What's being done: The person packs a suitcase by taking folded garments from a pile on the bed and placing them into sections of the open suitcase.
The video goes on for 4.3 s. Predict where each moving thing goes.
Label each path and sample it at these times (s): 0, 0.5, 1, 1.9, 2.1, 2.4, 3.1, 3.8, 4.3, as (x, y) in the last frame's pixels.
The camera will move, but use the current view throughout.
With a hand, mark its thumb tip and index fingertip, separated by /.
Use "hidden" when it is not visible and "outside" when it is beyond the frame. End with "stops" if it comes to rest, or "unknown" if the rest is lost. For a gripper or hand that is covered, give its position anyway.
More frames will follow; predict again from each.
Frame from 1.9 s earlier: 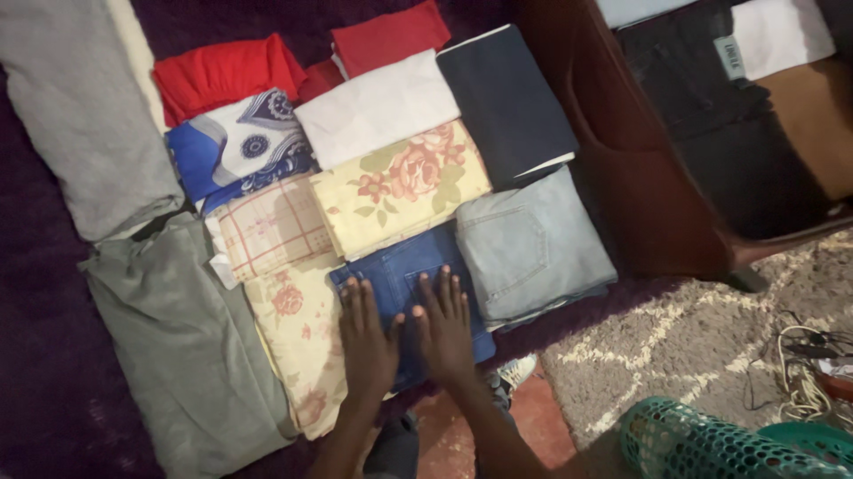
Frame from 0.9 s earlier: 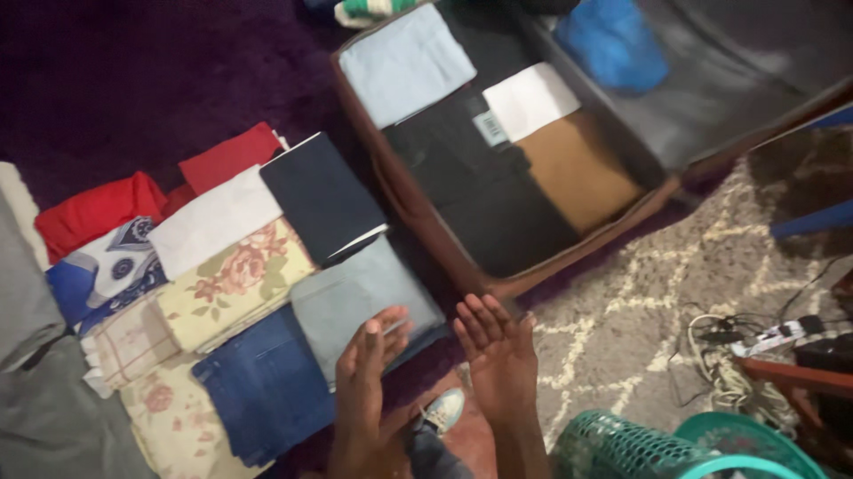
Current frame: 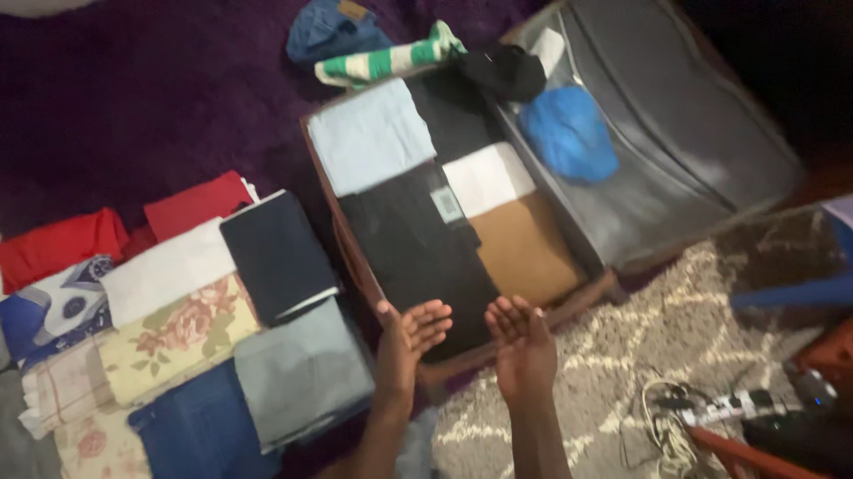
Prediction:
folded black jeans with grey label: (404, 224) (404, 224) (404, 224) (420, 207) (429, 208) (443, 197) (436, 206) (430, 269) (420, 291)
left hand: (377, 305)/(438, 305) (349, 250)/(401, 252) (379, 247)/(423, 252) (412, 252)/(430, 254) (420, 251)/(428, 258) (421, 248)/(434, 241) (394, 260)/(390, 257) (363, 259)/(306, 241) (306, 255)/(302, 246)
right hand: (539, 308)/(512, 298) (495, 226)/(494, 237) (462, 222)/(474, 240) (467, 206)/(461, 206) (472, 213)/(466, 210) (476, 231)/(473, 220) (500, 213)/(484, 194) (490, 238)/(481, 214) (486, 254)/(476, 228)

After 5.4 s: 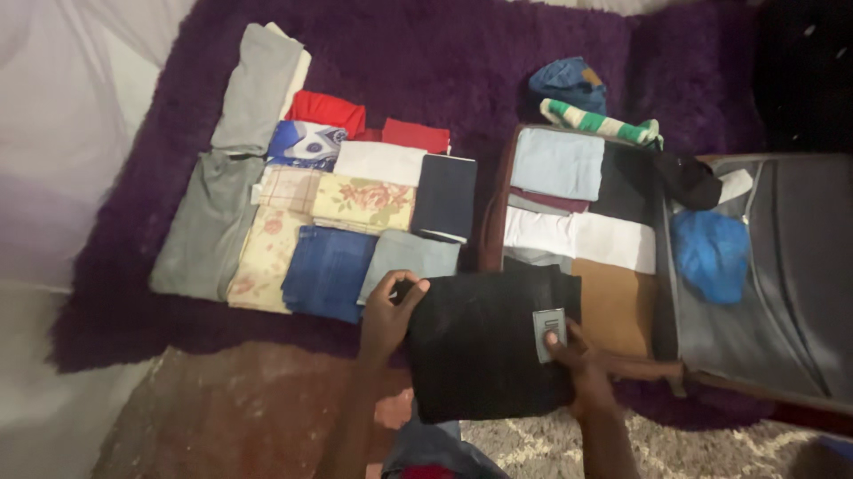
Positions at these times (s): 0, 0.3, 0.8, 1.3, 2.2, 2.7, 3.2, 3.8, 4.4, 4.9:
folded black jeans with grey label: (490, 343) (470, 367) (388, 320) (316, 262) (338, 238) (330, 237) (312, 261) (334, 238) (344, 242) (343, 246)
left hand: (426, 284)/(418, 282) (397, 305)/(394, 305) (325, 302)/(334, 296) (279, 238)/(281, 247) (313, 222)/(307, 235) (302, 239)/(302, 225) (288, 280)/(292, 268) (302, 230)/(305, 231) (315, 234)/(310, 233) (317, 224)/(313, 225)
right hand: (548, 337)/(545, 314) (528, 355)/(529, 332) (426, 307)/(430, 292) (352, 259)/(356, 255) (360, 249)/(378, 239) (343, 248)/(373, 234) (316, 235)/(315, 235) (352, 237)/(362, 241) (342, 261)/(368, 242) (341, 259)/(370, 244)

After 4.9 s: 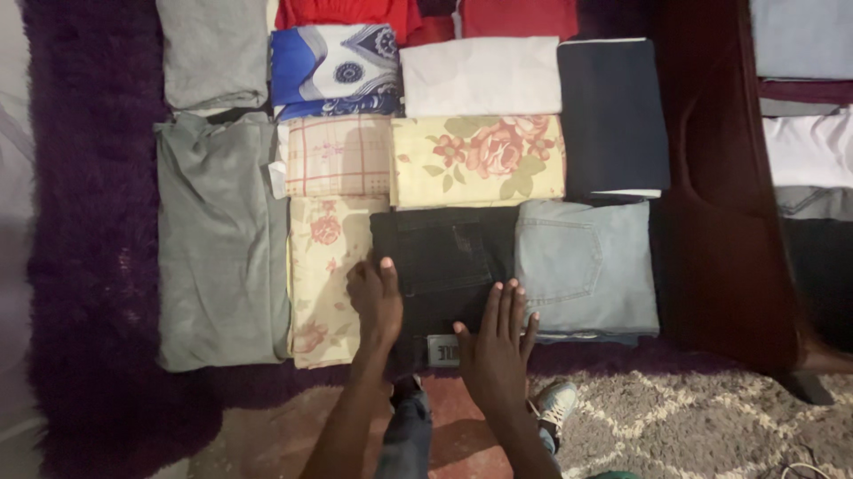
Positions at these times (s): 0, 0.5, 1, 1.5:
left hand: (389, 259)/(372, 250) (402, 264)/(365, 249) (526, 341)/(519, 300) (701, 396)/(688, 378)
right hand: (460, 323)/(502, 288) (466, 329)/(507, 293) (532, 363)/(541, 323) (764, 420)/(717, 391)

